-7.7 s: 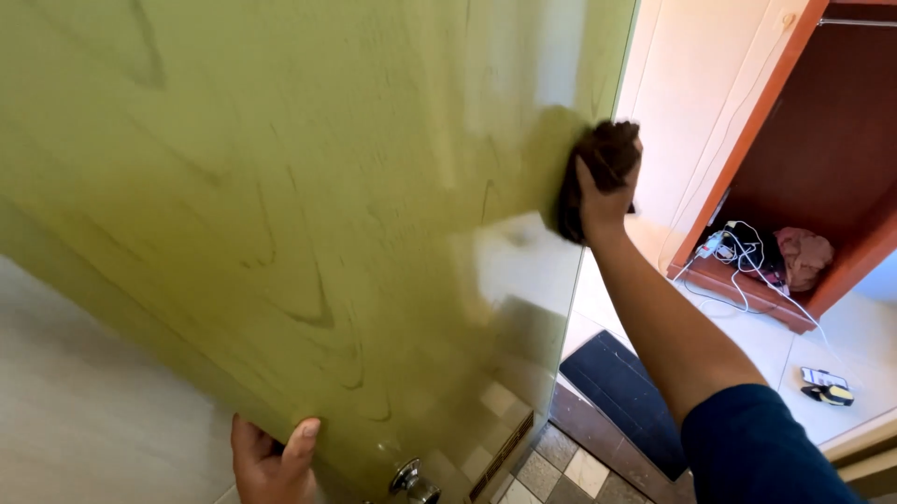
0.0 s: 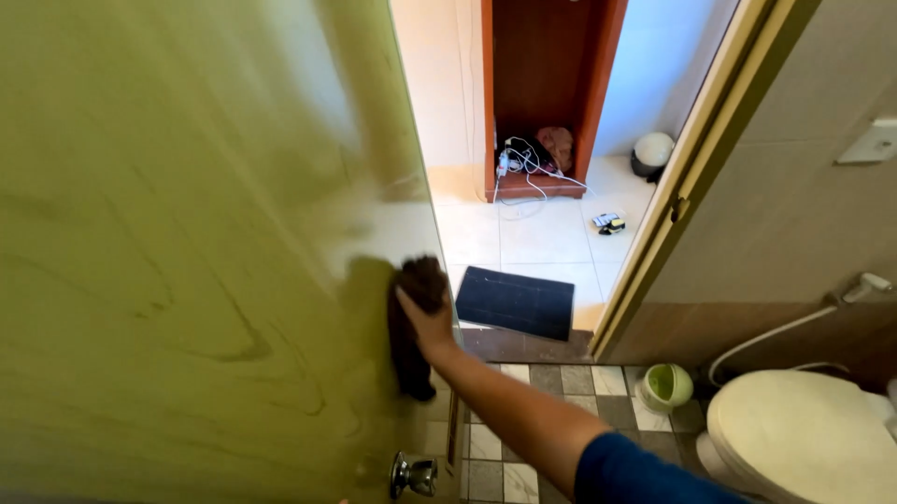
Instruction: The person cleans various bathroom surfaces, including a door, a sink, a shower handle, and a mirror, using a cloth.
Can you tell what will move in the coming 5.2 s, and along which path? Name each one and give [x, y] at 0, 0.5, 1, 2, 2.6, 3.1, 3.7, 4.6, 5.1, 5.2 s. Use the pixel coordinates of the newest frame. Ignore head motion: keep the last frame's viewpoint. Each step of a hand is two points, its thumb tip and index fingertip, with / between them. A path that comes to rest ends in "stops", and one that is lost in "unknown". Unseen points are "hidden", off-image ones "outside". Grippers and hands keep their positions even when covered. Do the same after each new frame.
dark brown cloth: [416, 311] [354, 101] [451, 354] hidden outside outside outside outside outside outside
right hand: [400, 293]/[418, 269] [328, 78]/[345, 40] [445, 324]/[447, 316] unknown

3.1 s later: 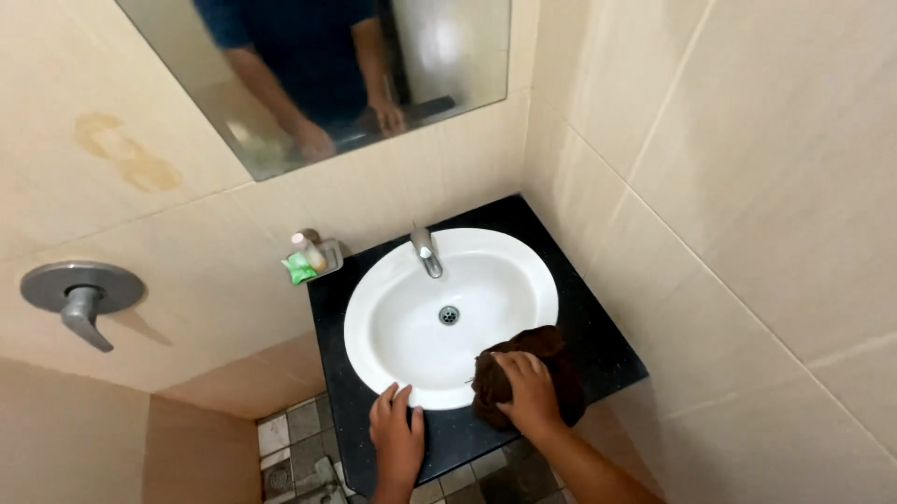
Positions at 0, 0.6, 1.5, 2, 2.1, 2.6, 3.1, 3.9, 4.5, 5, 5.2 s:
dark brown cloth: [527, 372] [562, 331] [552, 358] [562, 283] [556, 273] [560, 276] [569, 296] [500, 219] [540, 246] [584, 337] [584, 326]
left hand: [419, 413]/[411, 395] [435, 409]/[427, 388] [441, 401]/[430, 377] [446, 397]/[435, 373] [447, 398]/[436, 375] [444, 391]/[433, 369] [422, 365]/[405, 347] [424, 358]/[405, 336] stops
right hand: [500, 402]/[491, 355] [543, 353]/[536, 309] [519, 402]/[499, 358] [550, 294]/[541, 259] [539, 279]/[530, 246] [547, 295]/[544, 254] [558, 315]/[570, 270] [476, 220]/[489, 189] [538, 244]/[551, 213] [587, 354]/[592, 311] [584, 335]/[600, 296]

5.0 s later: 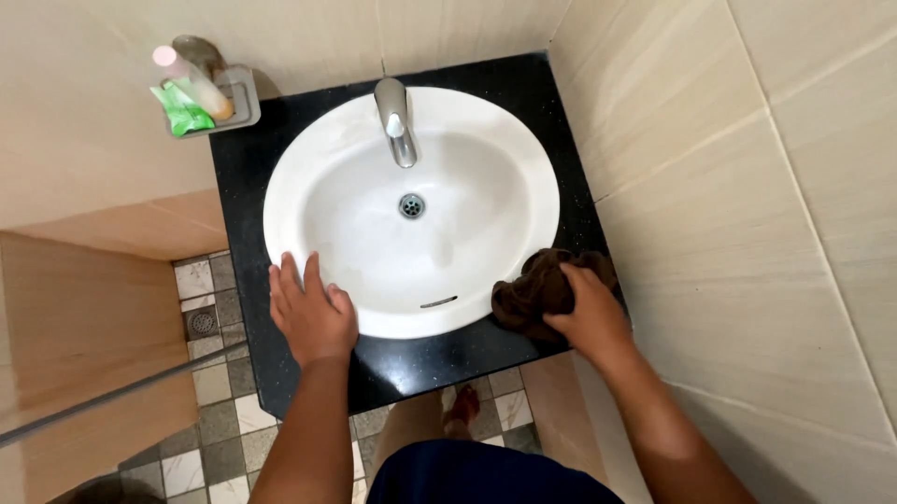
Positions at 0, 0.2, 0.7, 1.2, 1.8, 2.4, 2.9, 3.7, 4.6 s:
dark brown cloth: [547, 291] [549, 275] [527, 180] [535, 291] [340, 409] [291, 414] [246, 215] [217, 271] [416, 345]
left hand: [332, 289]/[310, 255] [332, 290]/[311, 256] [336, 297]/[313, 264] [321, 304]/[293, 271] [228, 394]/[223, 363] [185, 395]/[178, 364] [177, 389]/[171, 355] [194, 384]/[192, 363] [234, 377]/[235, 353]
right hand: [545, 314]/[565, 261] [547, 286]/[580, 243] [531, 168]/[559, 123] [544, 308]/[554, 254] [320, 433]/[296, 390] [270, 416]/[238, 365] [231, 208]/[214, 157] [196, 323]/[148, 274] [415, 371]/[401, 321]

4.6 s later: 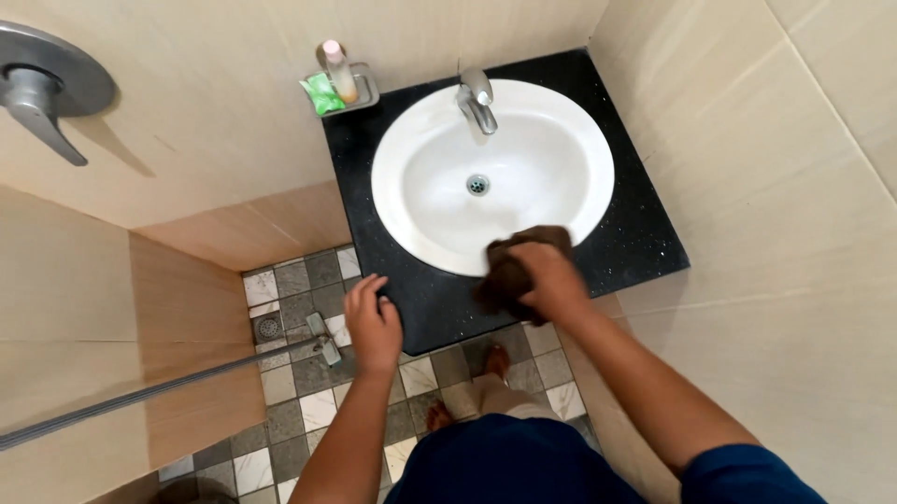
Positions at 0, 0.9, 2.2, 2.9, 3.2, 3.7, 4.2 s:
dark brown cloth: [521, 272] [425, 225] [468, 240] [551, 111] [468, 160] [469, 213] [499, 166]
left hand: [382, 300]/[382, 281] [394, 266]/[390, 246] [383, 215]/[377, 197] [393, 176]/[383, 155] stops
right hand: [520, 296]/[510, 251] [407, 235]/[398, 185] [468, 250]/[459, 233] [520, 137]/[537, 90] [446, 161]/[487, 140] [458, 242]/[441, 220] [474, 171]/[489, 149]

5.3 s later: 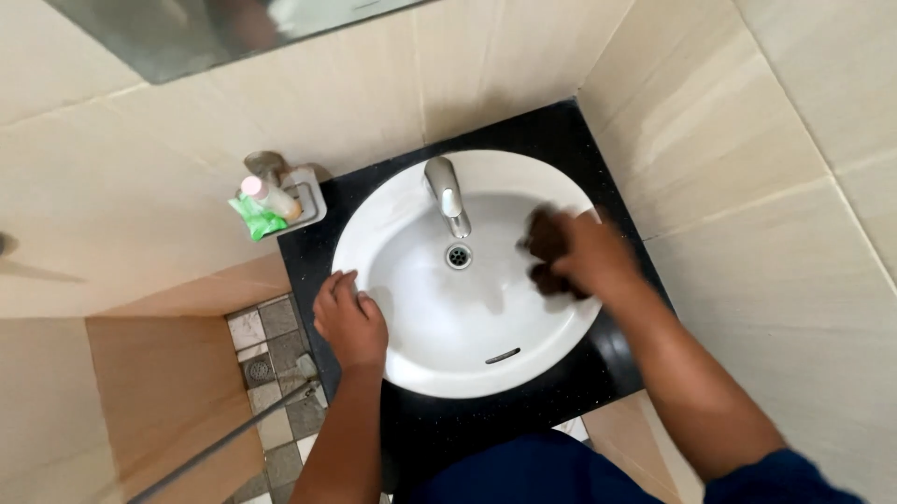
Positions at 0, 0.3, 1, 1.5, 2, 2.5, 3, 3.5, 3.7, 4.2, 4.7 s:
dark brown cloth: [552, 252] [580, 193] [480, 168] [541, 170] [572, 202] [480, 173] [446, 157] [451, 159] [425, 172] [364, 215] [406, 381]
left hand: [363, 296]/[353, 272] [362, 296]/[352, 273] [370, 297]/[358, 271] [373, 292]/[361, 268] [370, 289]/[357, 265] [371, 295]/[359, 272] [369, 298]/[359, 275] [368, 302]/[358, 278] [370, 303]/[361, 279] [329, 346]/[316, 325] [294, 389]/[289, 362]
right hand: [558, 270]/[560, 221] [575, 182]/[622, 141] [470, 170]/[449, 133] [553, 149]/[543, 113] [588, 190]/[593, 146] [453, 152]/[461, 120] [396, 185]/[383, 167] [407, 181]/[407, 170] [374, 194]/[371, 191] [319, 253]/[281, 242] [392, 456]/[351, 435]

